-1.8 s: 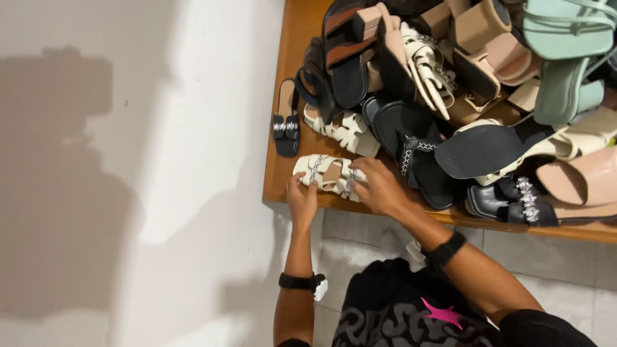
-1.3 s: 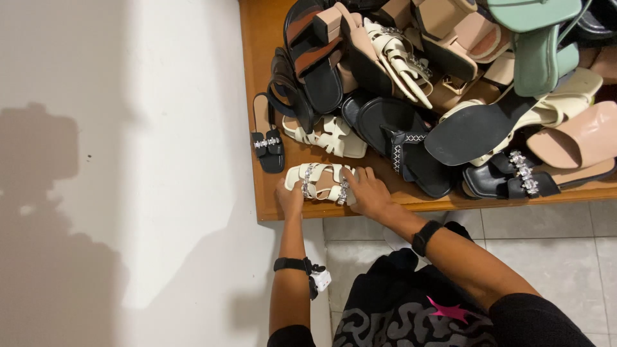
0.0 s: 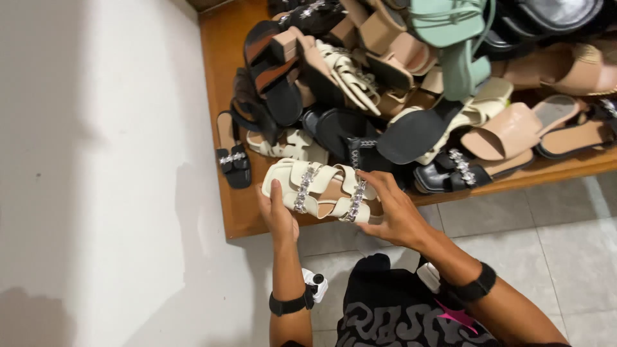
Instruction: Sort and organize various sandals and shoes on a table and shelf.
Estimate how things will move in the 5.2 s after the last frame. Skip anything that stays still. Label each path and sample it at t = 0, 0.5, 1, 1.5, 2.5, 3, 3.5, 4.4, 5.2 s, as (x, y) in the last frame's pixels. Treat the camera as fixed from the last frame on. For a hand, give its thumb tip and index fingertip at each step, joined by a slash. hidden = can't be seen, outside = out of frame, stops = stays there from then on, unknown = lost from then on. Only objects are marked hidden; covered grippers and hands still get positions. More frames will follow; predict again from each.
pair of cream jeweled sandals: (321, 192) (432, 177) outside outside hidden hidden hidden hidden hidden
left hand: (273, 181)/(275, 176) (377, 155)/(380, 143) outside outside unknown
right hand: (360, 227)/(358, 172) (469, 225)/(492, 159) outside outside unknown

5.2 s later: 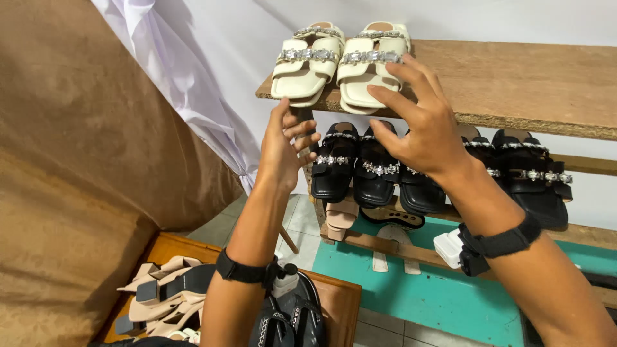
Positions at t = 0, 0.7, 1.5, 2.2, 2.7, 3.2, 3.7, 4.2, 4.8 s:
left hand: (285, 101)/(298, 116) (291, 95)/(296, 106) (260, 342)/(262, 340) outside outside outside outside outside outside
right hand: (373, 121)/(369, 94) (375, 118)/(374, 96) (386, 293)/(377, 279) outside outside outside outside outside outside

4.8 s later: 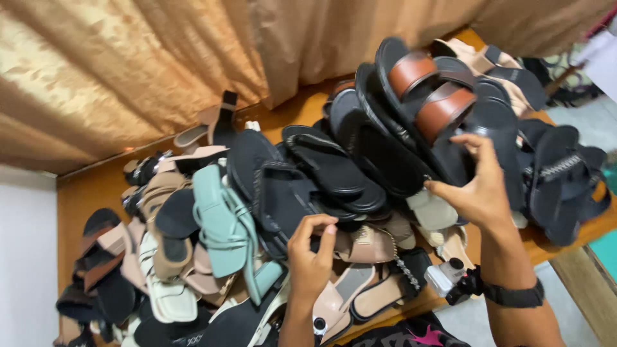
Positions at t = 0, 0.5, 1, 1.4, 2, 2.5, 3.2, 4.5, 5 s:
black slides with tan double straps: (429, 111) outside (563, 97) (570, 101) (597, 98) stops
pink block-heel mule with tan insole: (511, 77) (511, 77) (511, 77) (511, 77) (511, 77) (511, 77) (511, 64) outside outside
pink block-heel mule with grey insole: (501, 90) (501, 90) (501, 90) (501, 90) (501, 90) (501, 90) (484, 66) outside outside
left hand: (332, 224)/(332, 220) (379, 221)/(378, 217) (436, 212)/(432, 208) (451, 205)/(447, 202) (456, 220)/(451, 216) (477, 202)/(477, 199) (538, 163)/(534, 161) outside/(613, 123) outside
right hand: (429, 183)/(457, 139) (593, 143)/outside (550, 155)/(578, 118) (565, 151)/(579, 126) (593, 143)/(601, 123) outside (514, 67)/(506, 60) outside outside

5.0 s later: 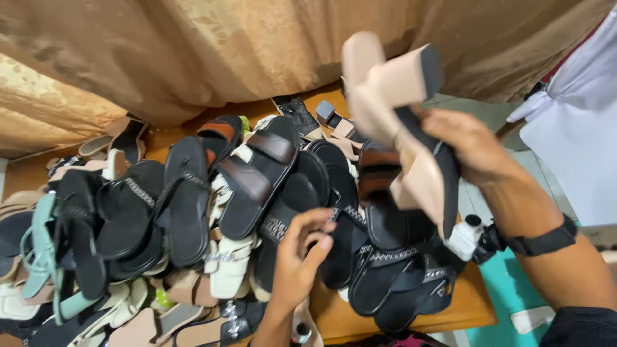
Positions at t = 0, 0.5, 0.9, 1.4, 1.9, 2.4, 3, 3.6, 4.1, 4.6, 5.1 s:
pink block-heel mule with tan insole: (416, 140) (290, 269) (247, 302) (258, 317) (278, 315) (179, 294) (217, 329) outside (262, 287) (244, 302) (253, 308)
pink block-heel mule with grey insole: (371, 101) (230, 237) (206, 264) (237, 270) (210, 304) (216, 294) (223, 304) (229, 312) (222, 306) (224, 288) (233, 283)
left hand: (329, 240)/(325, 219) (247, 263)/(267, 233) (213, 275)/(242, 255) (243, 278)/(262, 265) (179, 308)/(236, 271) (173, 286)/(233, 266) (204, 283)/(246, 263) (224, 292)/(266, 287) (199, 294)/(252, 284) (227, 291)/(250, 261) (250, 298)/(261, 261)
right hand: (431, 125)/(415, 122) (279, 244)/(279, 236) (232, 282)/(238, 245) (213, 288)/(218, 256) (318, 275)/(301, 219) (230, 336)/(261, 330) outside/(236, 313) outside (268, 311)/(265, 287) (236, 305)/(240, 278) (230, 297)/(262, 277)

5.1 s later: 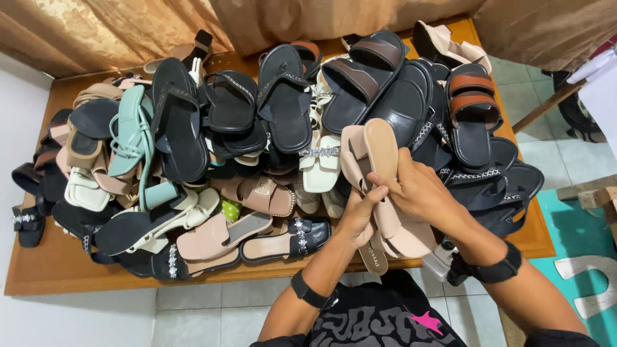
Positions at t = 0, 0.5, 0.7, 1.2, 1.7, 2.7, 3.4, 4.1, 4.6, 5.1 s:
pink block-heel mule with tan insole: (395, 191) (387, 180) (394, 174) (388, 187) (429, 218) outside outside outside outside outside
pink block-heel mule with grey insole: (361, 178) (358, 172) (363, 165) (358, 172) (402, 195) outside outside outside outside outside
left hand: (383, 189)/(375, 168) (372, 178)/(384, 172) (376, 175)/(390, 170) (372, 179)/(388, 176) (411, 207)/(425, 209) outside outside outside outside outside
right hand: (371, 181)/(397, 168) (397, 206)/(398, 181) (400, 204)/(396, 183) (411, 200)/(408, 179) (443, 234)/(452, 202) outside outside outside outside outside

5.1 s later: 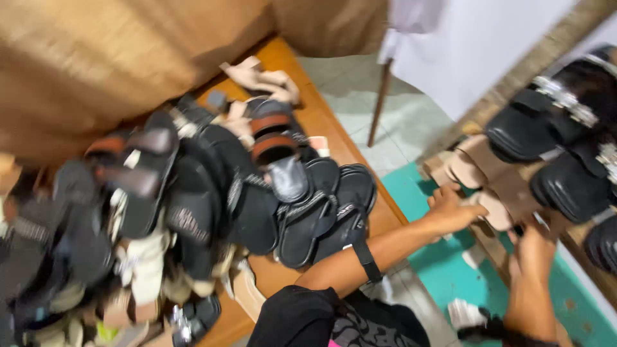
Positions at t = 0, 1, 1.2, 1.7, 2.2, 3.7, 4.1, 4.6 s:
pink block-heel mule with tan insole: (506, 200) (430, 232) stops
pink block-heel mule with grey insole: (490, 210) (423, 238) stops
pair of pink block-heel sandals: (262, 79) (262, 79) (262, 79) (262, 79) (267, 77) (154, 214) (172, 265) (230, 313)
left hand: (483, 214)/(452, 188) (209, 214)/(209, 204) (186, 202)/(188, 193) (173, 178)/(180, 169) (188, 162)/(193, 154) (124, 249)/(140, 225) (139, 268)/(152, 264) (204, 297)/(220, 289)
right hand: (526, 213)/(541, 203) (336, 193)/(335, 187) (292, 151)/(292, 147) (279, 76)/(276, 68) (276, 89)/(274, 69) (160, 247)/(118, 236) (141, 318)/(135, 288) (170, 309)/(175, 271)

